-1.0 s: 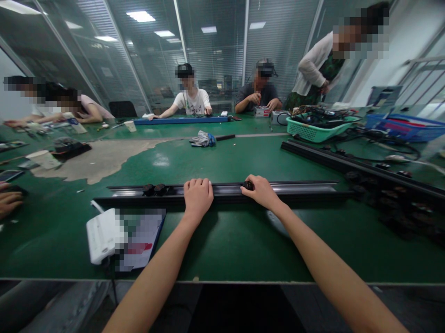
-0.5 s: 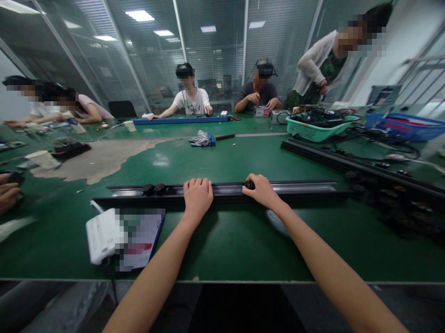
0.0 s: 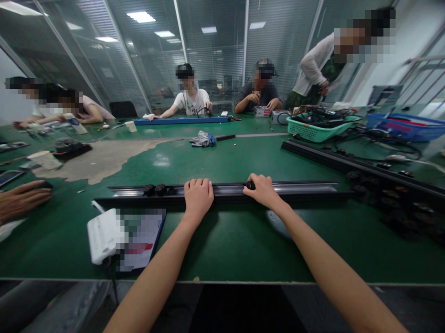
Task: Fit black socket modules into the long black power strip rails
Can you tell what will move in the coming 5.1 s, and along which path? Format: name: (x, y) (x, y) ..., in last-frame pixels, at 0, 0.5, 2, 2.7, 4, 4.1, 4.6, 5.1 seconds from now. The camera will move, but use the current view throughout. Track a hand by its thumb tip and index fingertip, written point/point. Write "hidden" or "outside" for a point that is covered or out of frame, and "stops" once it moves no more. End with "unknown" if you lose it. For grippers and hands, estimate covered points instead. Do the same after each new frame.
black socket module: (250, 185) (251, 185) (256, 184) (256, 184) (260, 183) stops
right hand: (245, 187)/(249, 185) (245, 187)/(249, 185) (249, 184)/(254, 184) (250, 184)/(255, 184) (253, 187)/(257, 184) stops

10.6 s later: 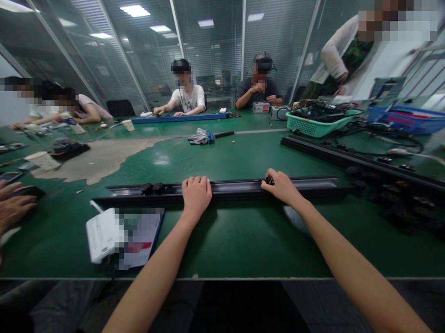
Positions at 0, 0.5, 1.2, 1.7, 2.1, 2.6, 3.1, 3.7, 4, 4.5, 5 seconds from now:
black socket module: (270, 180) (271, 180) (272, 180) (273, 180) (273, 179) (274, 180) (276, 180) stops

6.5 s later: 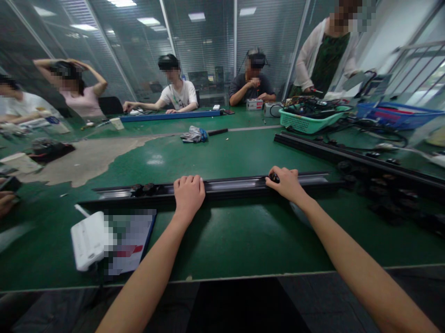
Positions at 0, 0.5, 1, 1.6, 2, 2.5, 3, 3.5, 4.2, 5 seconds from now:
right hand: (266, 179)/(270, 178) (267, 178)/(270, 178) (269, 178)/(271, 178) (270, 178)/(273, 178) (270, 178)/(273, 178) (270, 178)/(274, 178) (271, 178)/(274, 177) (274, 178)/(277, 177) stops

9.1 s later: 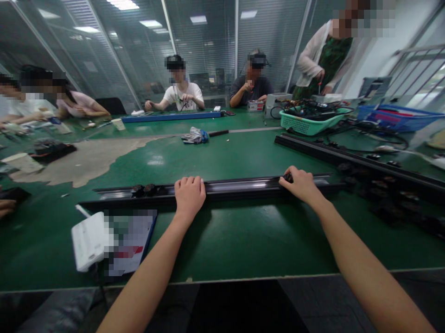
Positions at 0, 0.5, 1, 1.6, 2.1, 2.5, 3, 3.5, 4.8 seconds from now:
black socket module: (289, 177) (289, 177) (290, 177) (291, 176) (291, 177) (292, 177) (294, 176) (296, 176) (298, 176)
right hand: (281, 178)/(286, 177) (281, 178)/(286, 177) (282, 178)/(287, 178) (283, 178)/(288, 177) (284, 178)/(289, 177) (285, 177)/(290, 177) (286, 178)/(292, 177) (286, 178)/(295, 178) (289, 177)/(298, 177)

